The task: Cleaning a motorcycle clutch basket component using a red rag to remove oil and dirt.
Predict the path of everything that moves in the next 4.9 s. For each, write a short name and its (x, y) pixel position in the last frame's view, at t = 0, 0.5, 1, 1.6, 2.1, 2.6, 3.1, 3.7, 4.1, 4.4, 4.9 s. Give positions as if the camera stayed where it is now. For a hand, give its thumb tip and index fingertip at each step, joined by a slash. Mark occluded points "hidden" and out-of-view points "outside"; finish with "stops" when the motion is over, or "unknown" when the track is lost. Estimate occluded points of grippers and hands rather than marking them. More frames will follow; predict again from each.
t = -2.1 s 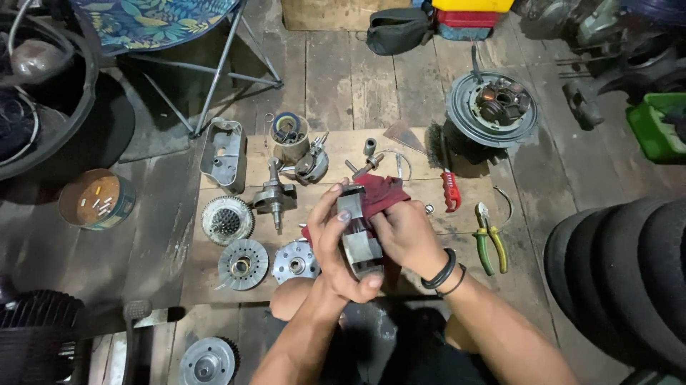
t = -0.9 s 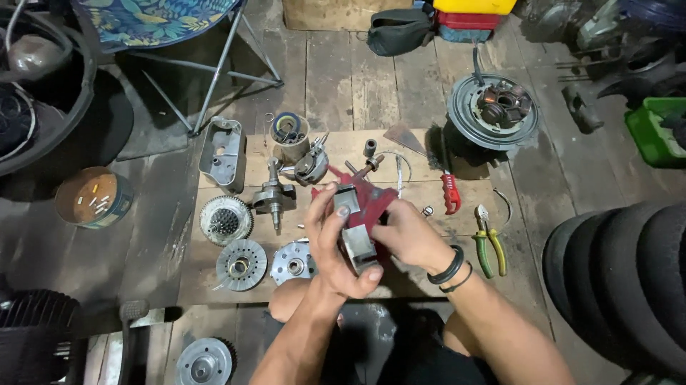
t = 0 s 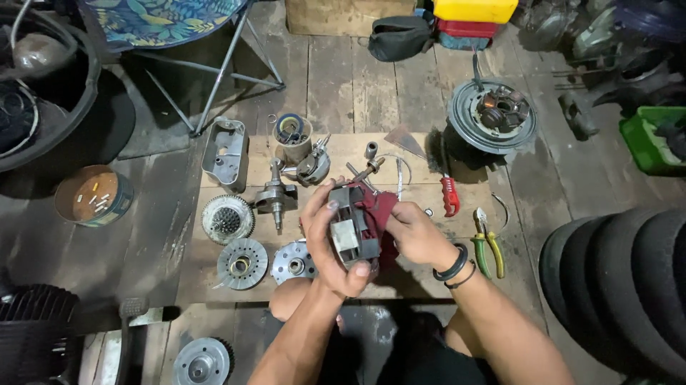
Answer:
gray metal clutch basket: (353, 227) (344, 223) (356, 230) (360, 234) (350, 233) (354, 237) (351, 236) (368, 231) (360, 236) (366, 239) (372, 240)
red rag: (381, 212) (385, 197) (380, 205) (385, 199) (381, 203) (381, 203) (383, 200) (384, 199) (377, 203) (379, 200) (383, 201)
left hand: (368, 270)/(336, 207) (356, 264)/(324, 202) (382, 269)/(348, 208) (380, 278)/(345, 217) (359, 277)/(330, 215) (369, 284)/(341, 219) (370, 290)/(338, 221) (392, 275)/(362, 214) (382, 281)/(351, 217) (389, 281)/(358, 220) (398, 285)/(366, 223)
right hand: (372, 205)/(363, 224) (374, 197)/(377, 155) (357, 222)/(353, 216) (363, 209)/(367, 224) (362, 210)/(363, 218) (362, 216)/(358, 210) (370, 188)/(364, 191) (361, 219)/(375, 226) (361, 227)/(362, 225) (361, 226)/(362, 219) (359, 228)/(375, 228)

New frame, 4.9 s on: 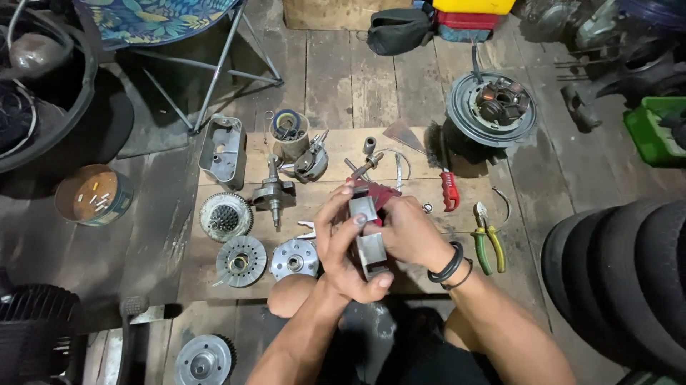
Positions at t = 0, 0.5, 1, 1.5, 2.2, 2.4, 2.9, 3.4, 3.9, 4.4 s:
gray metal clutch basket: (367, 235) (367, 237) (365, 236) (366, 233) (348, 215) (338, 214) (361, 228) (356, 225) (342, 220) (355, 219)
red rag: (381, 196) (379, 193) (376, 194) (382, 189) (398, 199) (381, 206) (380, 191) (381, 193) (384, 209) (377, 193)
left hand: (393, 280)/(360, 218) (395, 282)/(362, 222) (395, 281)/(361, 220) (390, 280)/(348, 214) (339, 220)/(317, 170) (348, 230)/(316, 173) (380, 264)/(353, 195) (365, 252)/(346, 192) (339, 232)/(320, 183) (369, 239)/(342, 187)
right hand: (356, 224)/(372, 223) (372, 223)/(390, 234) (372, 219)/(389, 232) (380, 211)/(394, 227) (408, 164)/(405, 171) (378, 198)/(366, 196) (373, 210)/(381, 223) (374, 208)/(387, 219) (382, 160)/(359, 191) (360, 207)/(360, 205)

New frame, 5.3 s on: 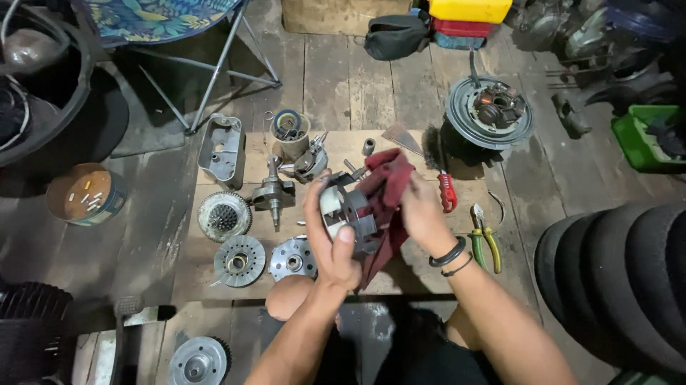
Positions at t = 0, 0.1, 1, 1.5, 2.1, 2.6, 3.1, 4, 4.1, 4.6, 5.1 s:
gray metal clutch basket: (348, 216) (345, 214) (366, 221) (347, 217) (362, 218) (365, 221) (358, 220) (356, 217) (360, 219) (367, 225) (355, 217)
left hand: (346, 227)/(324, 177) (344, 225)/(322, 178) (381, 243)/(353, 186) (346, 228)/(325, 179) (381, 240)/(351, 184) (382, 248)/(351, 187) (368, 244)/(339, 186) (362, 237)/(338, 182) (378, 243)/(350, 183) (379, 248)/(356, 188) (355, 235)/(331, 181)
right hand: (397, 180)/(388, 193) (404, 171)/(391, 182) (383, 204)/(397, 221) (401, 175)/(388, 186) (365, 202)/(372, 210) (378, 203)/(388, 217) (403, 174)/(390, 184) (358, 196)/(365, 203) (359, 204)/(361, 203) (382, 206)/(397, 222) (397, 177)/(391, 188)

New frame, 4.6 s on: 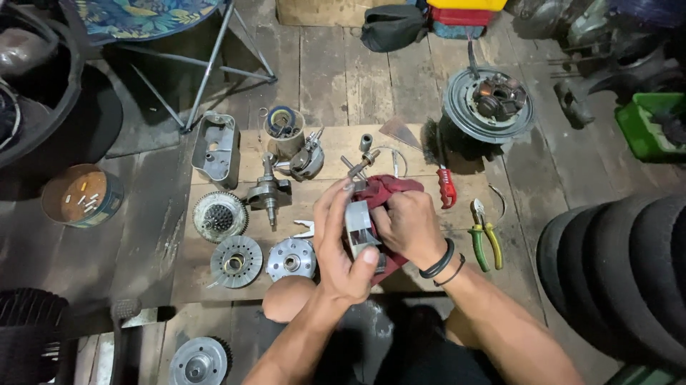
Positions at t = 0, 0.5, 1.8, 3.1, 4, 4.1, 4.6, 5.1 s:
gray metal clutch basket: (361, 227) (349, 218) (361, 227) (336, 225) (346, 231) (342, 232) (360, 238) (367, 242)
red rag: (387, 192) (393, 188) (381, 199) (387, 215) (382, 220) (384, 215) (385, 201) (386, 204)
left hand: (373, 252)/(349, 188) (349, 238)/(324, 181) (357, 248)/(342, 190) (362, 277)/(307, 197) (357, 274)/(319, 204) (352, 275)/(314, 206) (385, 283)/(350, 212) (386, 290)/(355, 219)
right hand: (379, 205)/(395, 221) (393, 174)/(387, 187) (361, 208)/(377, 215) (379, 210)/(380, 213) (383, 192)/(381, 214) (393, 192)/(384, 209) (364, 230)/(368, 221) (368, 215)/(387, 224)

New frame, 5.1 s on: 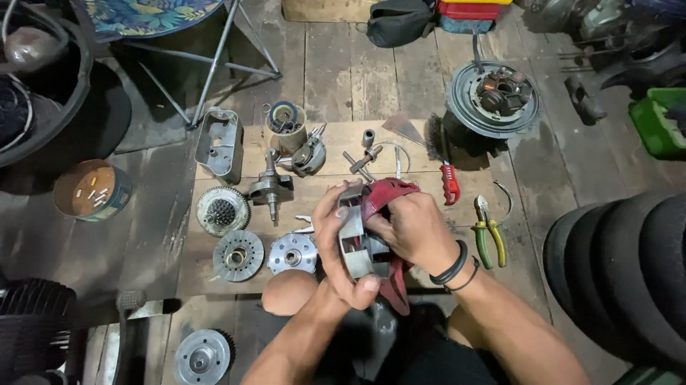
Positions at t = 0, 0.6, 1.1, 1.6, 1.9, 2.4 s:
gray metal clutch basket: (361, 235) (336, 222) (361, 230) (353, 229) (341, 223) (363, 231)
left hand: (380, 284)/(349, 213) (341, 266)/(307, 198) (385, 281)/(352, 212) (369, 275)/(338, 203) (348, 264)/(318, 199) (387, 277)/(353, 208)
right hand: (367, 210)/(385, 219) (380, 179)/(383, 186) (358, 220)/(383, 222) (373, 204)/(373, 212) (392, 178)/(385, 202) (363, 211)/(372, 212)

